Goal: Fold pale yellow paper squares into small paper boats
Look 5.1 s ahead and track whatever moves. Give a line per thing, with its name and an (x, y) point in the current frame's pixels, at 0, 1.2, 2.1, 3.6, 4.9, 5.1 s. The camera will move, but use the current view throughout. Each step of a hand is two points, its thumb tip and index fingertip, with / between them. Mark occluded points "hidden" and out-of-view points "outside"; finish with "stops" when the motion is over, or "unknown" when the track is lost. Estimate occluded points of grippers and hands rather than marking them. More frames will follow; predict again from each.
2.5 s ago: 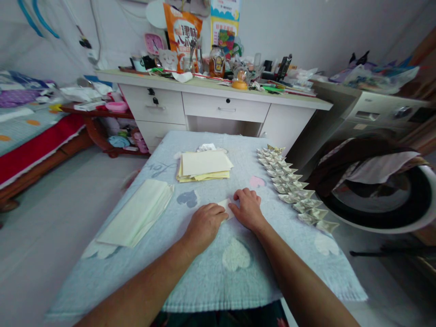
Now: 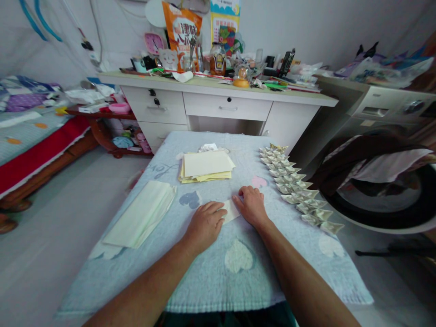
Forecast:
left hand: (222, 220)/(230, 214) (223, 219)/(224, 220) (216, 212)/(216, 215) (213, 211)/(211, 213) (222, 211)/(228, 211) (221, 211)/(228, 211)
right hand: (235, 197)/(239, 196) (237, 217)/(231, 217) (230, 209)/(231, 213) (230, 208)/(234, 212) (233, 207)/(235, 205) (225, 207)/(233, 197)

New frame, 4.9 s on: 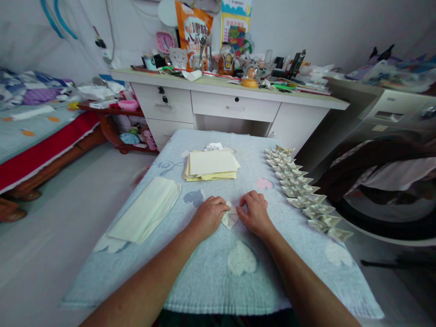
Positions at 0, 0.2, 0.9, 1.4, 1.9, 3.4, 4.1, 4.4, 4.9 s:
folded pale yellow paper: (230, 216) (229, 217) (228, 216) (229, 215) (231, 216) (228, 195) (231, 199) (232, 203) (228, 213)
left hand: (226, 211)/(232, 212) (226, 211)/(232, 212) (225, 210)/(233, 210) (225, 211)/(234, 208) (224, 212)/(233, 210) (224, 199)/(220, 200) (226, 204)/(226, 204) (227, 208)/(226, 195) (220, 213)/(226, 215)
right hand: (237, 207)/(240, 206) (230, 207)/(237, 198) (230, 209)/(236, 196) (230, 209)/(237, 191) (247, 209)/(246, 188) (228, 210)/(225, 205) (229, 209)/(231, 197) (236, 205)/(234, 207) (235, 216)/(231, 214)

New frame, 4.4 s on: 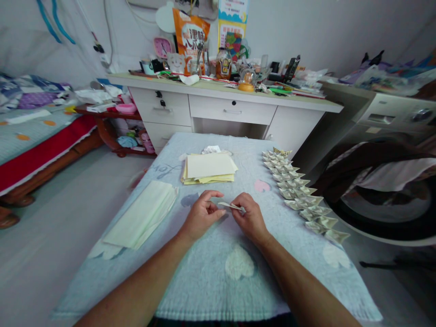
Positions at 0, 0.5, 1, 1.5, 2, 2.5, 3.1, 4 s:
folded pale yellow paper: (230, 206) (226, 216) (226, 212) (228, 212) (227, 212) (227, 211) stops
left hand: (225, 211)/(223, 198) (218, 216)/(223, 218) (219, 219)/(219, 221) (226, 216)/(224, 218) (223, 212)/(218, 216) (223, 212)/(215, 217) (217, 213)/(214, 216) (218, 212)/(214, 216)
right hand: (234, 208)/(232, 210) (233, 218)/(228, 217) (233, 221)/(232, 220) (234, 217)/(234, 218) (234, 211)/(235, 216) (232, 212)/(236, 215) (232, 212)/(236, 215) (224, 213)/(227, 204)

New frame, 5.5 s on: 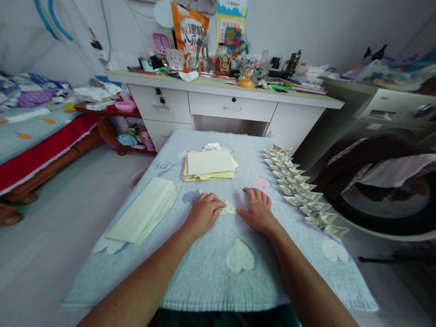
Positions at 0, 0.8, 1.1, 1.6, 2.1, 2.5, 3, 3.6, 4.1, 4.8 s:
left hand: (221, 210)/(227, 207) (214, 212)/(226, 206) (212, 212)/(227, 206) (227, 216)/(229, 209) (228, 211)/(228, 202) (229, 208)/(227, 198) (231, 210)/(229, 200) (226, 205)/(227, 198) (229, 209)/(223, 191) (232, 210)/(230, 213)
right hand: (240, 208)/(244, 191) (227, 210)/(233, 192) (238, 209)/(235, 193) (235, 214)/(228, 205) (234, 209)/(234, 197) (231, 206)/(239, 203) (230, 209)/(234, 203) (236, 210)/(225, 206) (239, 204)/(236, 195) (233, 202)/(236, 205)

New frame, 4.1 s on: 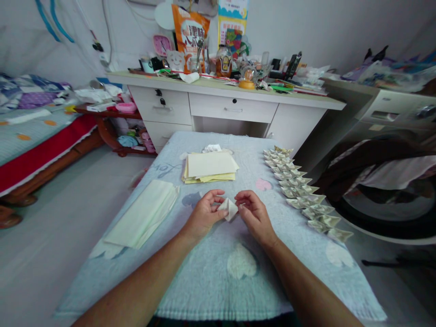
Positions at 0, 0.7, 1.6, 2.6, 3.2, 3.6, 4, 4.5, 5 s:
folded pale yellow paper: (229, 209) (230, 211) (231, 215) (229, 213) (226, 217) stops
left hand: (230, 212)/(224, 194) (233, 213)/(231, 216) (234, 217)/(229, 226) (225, 209)/(228, 207) (219, 218)/(225, 216) (224, 219)/(225, 220) (221, 217)/(223, 218) (222, 215)/(224, 217) (221, 214)/(218, 216)
right hand: (240, 207)/(237, 198) (234, 206)/(237, 208) (232, 207)/(233, 215) (234, 217)/(234, 208) (234, 219)/(229, 217) (231, 220)/(228, 216) (229, 216)/(228, 218) (228, 215)/(226, 216) (229, 211)/(231, 214)

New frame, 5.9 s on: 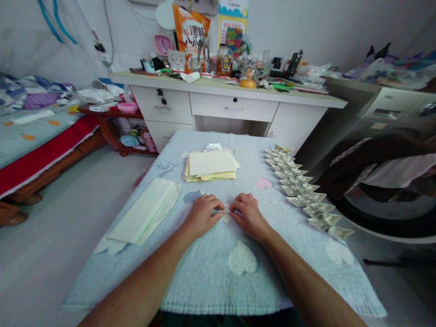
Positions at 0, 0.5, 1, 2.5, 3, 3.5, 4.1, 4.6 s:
left hand: (222, 214)/(224, 212) (224, 214)/(224, 216) (223, 210)/(223, 214) (220, 210)/(218, 212) (220, 210)/(216, 212) (213, 203)/(220, 202) (223, 210)/(228, 207) (222, 210)/(226, 203)
right hand: (231, 214)/(230, 212) (228, 213)/(226, 213) (228, 212)/(228, 212) (232, 207)/(235, 210) (230, 208)/(234, 211) (230, 209)/(234, 211) (227, 210)/(235, 206) (237, 209)/(238, 204)

